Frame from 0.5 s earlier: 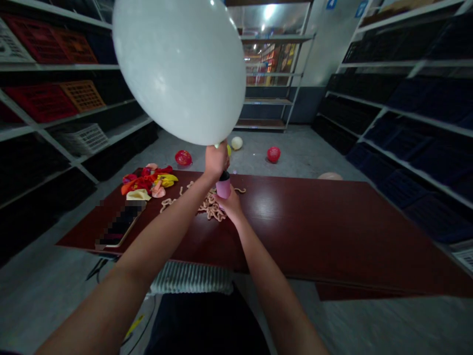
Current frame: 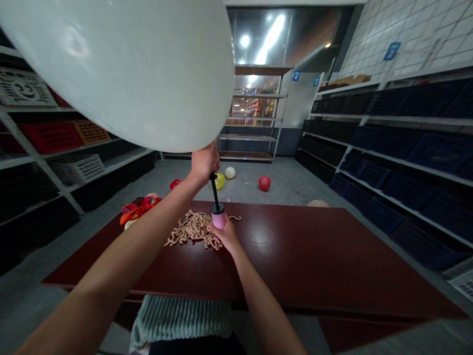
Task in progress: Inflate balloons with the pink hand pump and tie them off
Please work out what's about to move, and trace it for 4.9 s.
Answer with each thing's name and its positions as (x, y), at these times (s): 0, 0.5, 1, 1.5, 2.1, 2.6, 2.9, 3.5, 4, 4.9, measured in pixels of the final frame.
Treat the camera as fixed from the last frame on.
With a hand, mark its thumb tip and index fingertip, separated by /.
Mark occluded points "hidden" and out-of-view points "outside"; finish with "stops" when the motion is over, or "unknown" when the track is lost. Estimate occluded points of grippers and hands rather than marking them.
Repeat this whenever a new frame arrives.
white balloon: (133, 59) (188, 79) (200, 134) (189, 116) (170, 89) (186, 128) (139, 130) (110, 188) (144, 196) (93, 193)
left hand: (218, 136)/(212, 155) (225, 155)/(215, 168) (230, 173)/(223, 185) unknown
right hand: (208, 226)/(214, 216) (208, 227)/(214, 217) (210, 225)/(216, 216) (210, 225)/(217, 216) (210, 226)/(216, 218) (211, 225)/(217, 220) (217, 225)/(224, 218) (233, 221)/(234, 213) (227, 227)/(231, 221) (234, 222)/(235, 215)

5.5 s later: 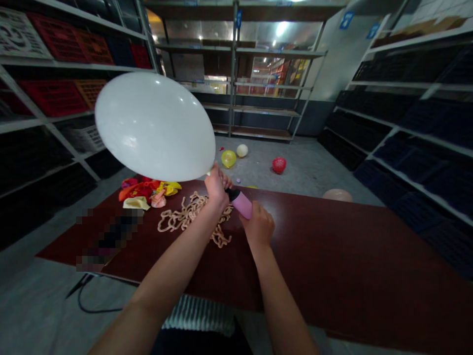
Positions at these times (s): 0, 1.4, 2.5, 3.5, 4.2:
white balloon: (155, 126) (94, 127) (93, 126) (158, 121) (85, 164)
pink hand pump: (242, 204) (239, 206) (227, 210) (239, 205) (219, 211)
left hand: (216, 161)/(218, 178) (187, 144)/(190, 162) (175, 158)/(174, 173) (219, 160)/(218, 175) (166, 164)/(164, 175)
right hand: (244, 213)/(250, 206) (244, 214)/(248, 206) (236, 214)/(241, 210) (240, 213)/(247, 209) (233, 216)/(235, 208)

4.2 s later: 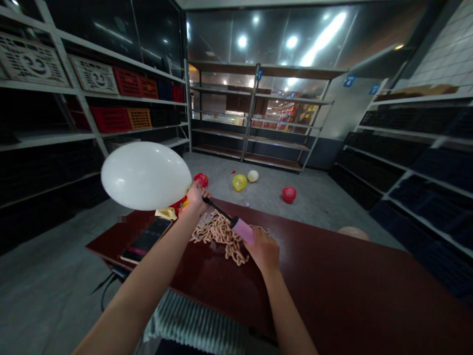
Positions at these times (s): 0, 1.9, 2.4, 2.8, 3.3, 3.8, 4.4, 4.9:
white balloon: (146, 176) hidden (242, 168) (256, 178) (269, 194) (275, 188) (272, 189) (256, 171)
pink hand pump: (242, 229) (185, 246) (193, 237) stops
right hand: (250, 237)/(252, 229) (187, 220)/(195, 220) (224, 211)/(215, 194) (253, 216)/(248, 212) (260, 220)/(254, 221) (264, 217)/(259, 215) (260, 217)/(257, 215) (259, 185)/(255, 186)

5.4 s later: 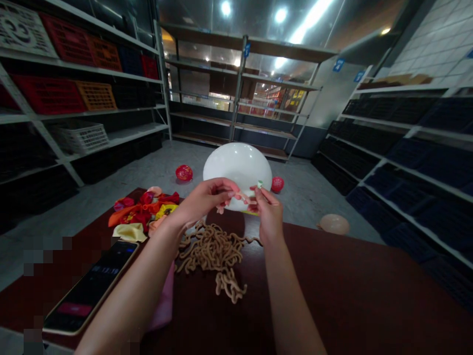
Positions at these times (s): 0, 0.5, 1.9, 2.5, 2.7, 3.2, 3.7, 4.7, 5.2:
white balloon: (237, 172) (237, 171) (236, 179) (249, 185) (244, 187) (254, 186) (268, 192) (234, 189) (257, 185)
short beige string: (235, 198) (235, 192) (248, 193) (241, 192) (234, 194) (239, 205) (238, 203) (260, 206) (252, 203)
left hand: (236, 194)/(238, 193) (238, 198)/(244, 188) (246, 198)/(249, 202) (236, 183)/(235, 181) (237, 184)/(236, 181) (249, 196)/(250, 196) (248, 190)/(246, 192) (248, 205)/(251, 208) (247, 205)/(252, 200)
right hand: (254, 188)/(249, 188) (237, 198)/(230, 198) (250, 193)/(238, 188) (246, 195)/(243, 209) (229, 204)/(227, 211) (228, 213)/(223, 217) (223, 210)/(225, 218) (261, 200)/(263, 208) (255, 202)/(253, 216)

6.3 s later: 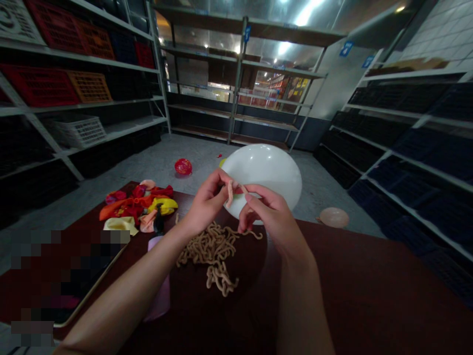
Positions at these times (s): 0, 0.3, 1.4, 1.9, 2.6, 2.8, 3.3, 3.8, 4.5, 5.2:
white balloon: (262, 178) (261, 181) (255, 178) (259, 175) (255, 171) (254, 170) (252, 172) (244, 171) (240, 180) (251, 172)
short beige string: (231, 192) (232, 193) (241, 183) (232, 187) (246, 191) (249, 187) (250, 185) (250, 187) (251, 186) (240, 186)
left hand: (238, 184)/(232, 189) (239, 186)/(237, 189) (240, 183)/(240, 183) (232, 176)/(221, 171) (239, 191)/(259, 188) (239, 190)/(249, 185) (240, 193)/(259, 178) (241, 194)/(260, 182) (243, 193)/(249, 187) (238, 186)/(240, 190)
right hand: (243, 194)/(231, 188) (237, 199)/(227, 190) (236, 184)/(233, 190) (228, 189)/(227, 197) (243, 188)/(241, 193) (240, 191)/(238, 196) (244, 188)/(242, 194) (245, 190)/(244, 198) (248, 190)/(244, 194) (244, 191)/(237, 190)

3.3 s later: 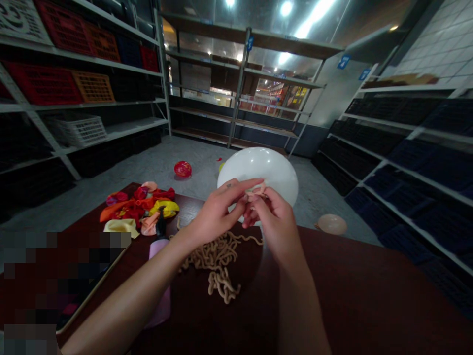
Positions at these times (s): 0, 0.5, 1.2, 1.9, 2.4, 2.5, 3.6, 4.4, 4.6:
white balloon: (259, 178) (251, 177) (247, 185) (258, 178) (260, 174) (255, 171) (280, 145) (266, 165) (272, 160)
short beige string: (257, 191) (257, 193) (257, 192) (246, 192) (252, 190) (251, 189) (238, 193) stops
left hand: (247, 199)/(266, 185) (248, 200)/(267, 188) (249, 198)/(255, 193) (245, 191)/(246, 195) (248, 194)/(248, 190) (248, 195)/(248, 193) (240, 189)/(237, 193) (237, 181)/(231, 189) (242, 185)/(234, 191)
right hand: (251, 194)/(248, 200) (252, 196)/(250, 203) (255, 196)/(250, 200) (251, 196)/(243, 195) (249, 191)/(243, 192) (249, 190)/(242, 193) (242, 197)/(243, 190) (244, 195)/(247, 186) (241, 197)/(237, 183)

